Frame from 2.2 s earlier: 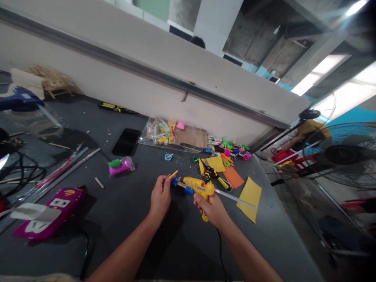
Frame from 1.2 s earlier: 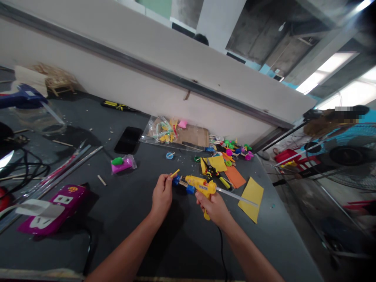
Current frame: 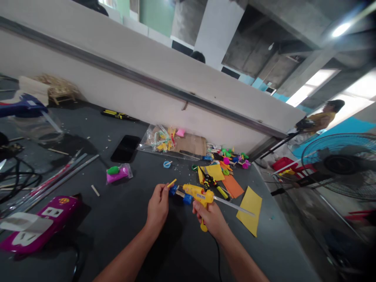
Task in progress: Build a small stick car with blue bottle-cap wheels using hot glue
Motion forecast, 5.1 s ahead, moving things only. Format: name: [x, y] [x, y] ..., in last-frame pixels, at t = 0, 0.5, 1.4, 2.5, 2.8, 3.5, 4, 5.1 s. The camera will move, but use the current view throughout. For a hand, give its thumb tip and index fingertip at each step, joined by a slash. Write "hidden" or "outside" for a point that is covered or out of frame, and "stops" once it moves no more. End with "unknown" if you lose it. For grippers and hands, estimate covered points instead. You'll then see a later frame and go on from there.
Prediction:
yellow hot glue gun: [200, 196] [200, 197] [200, 195] [200, 197] [200, 196] [203, 195] [212, 192] [329, 206]
right hand: [192, 201]/[195, 211] [193, 202]/[195, 213] [193, 200]/[196, 211] [193, 202]/[195, 211] [193, 201]/[196, 211] [196, 199]/[196, 212] [214, 191]/[210, 202] [342, 217]/[333, 207]

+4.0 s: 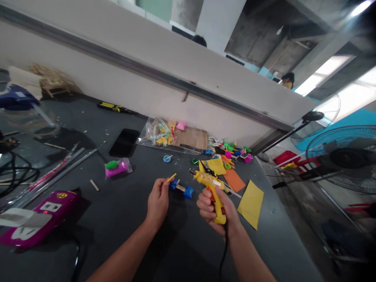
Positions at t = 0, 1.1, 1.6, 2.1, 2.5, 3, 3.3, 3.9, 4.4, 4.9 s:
yellow hot glue gun: [213, 187] [337, 202] [263, 207] [251, 209] [255, 213] stops
short yellow stick: [172, 177] [171, 178] [171, 178] [172, 177] [176, 177] [172, 175] [173, 178] [168, 175] [174, 175] [187, 177]
right hand: [215, 186]/[210, 196] [352, 214]/[342, 203] [261, 213]/[266, 210] [254, 214]/[255, 209] [212, 180]/[205, 178] [185, 186]/[183, 179] [195, 173]/[194, 175] [198, 191]/[196, 174] [190, 208]/[188, 191] [195, 176]/[190, 176]

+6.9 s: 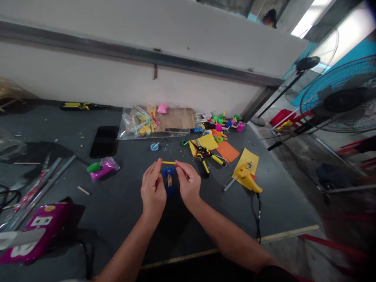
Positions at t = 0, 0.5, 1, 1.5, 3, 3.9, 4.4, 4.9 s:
short yellow stick: [169, 162] [169, 167] [168, 167] [169, 169] [169, 152] stops
left hand: [160, 176]/[161, 160] [163, 183]/[159, 166] [163, 183]/[160, 167] [163, 186]/[161, 169] [160, 164]/[163, 151] [163, 165]/[162, 153] stops
right hand: [179, 169]/[175, 163] [178, 183]/[178, 167] [173, 186]/[177, 168] [173, 188]/[178, 169] [175, 164]/[177, 151] stops

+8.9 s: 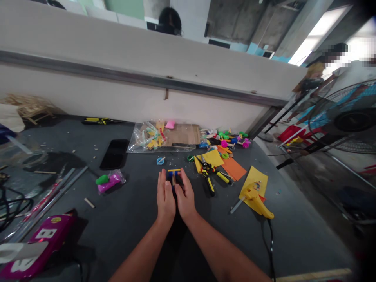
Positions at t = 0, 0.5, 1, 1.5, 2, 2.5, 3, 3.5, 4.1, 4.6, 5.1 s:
left hand: [167, 182]/[166, 171] [169, 182]/[167, 171] [171, 182]/[172, 172] [172, 182]/[173, 172] [172, 182]/[173, 172] [172, 181]/[173, 171] [169, 183]/[166, 171] stops

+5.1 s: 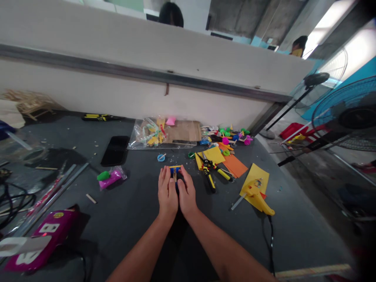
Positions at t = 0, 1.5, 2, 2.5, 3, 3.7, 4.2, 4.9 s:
short yellow stick: [176, 166] [175, 166] [175, 166] [175, 166] [175, 167] [175, 166] [175, 167] [167, 162]
right hand: [180, 180]/[182, 167] [180, 181]/[181, 168] [180, 181]/[181, 168] [180, 181]/[181, 168] [180, 181]/[181, 168] [178, 182]/[183, 167] [169, 188]/[182, 175] [182, 174]/[183, 157]

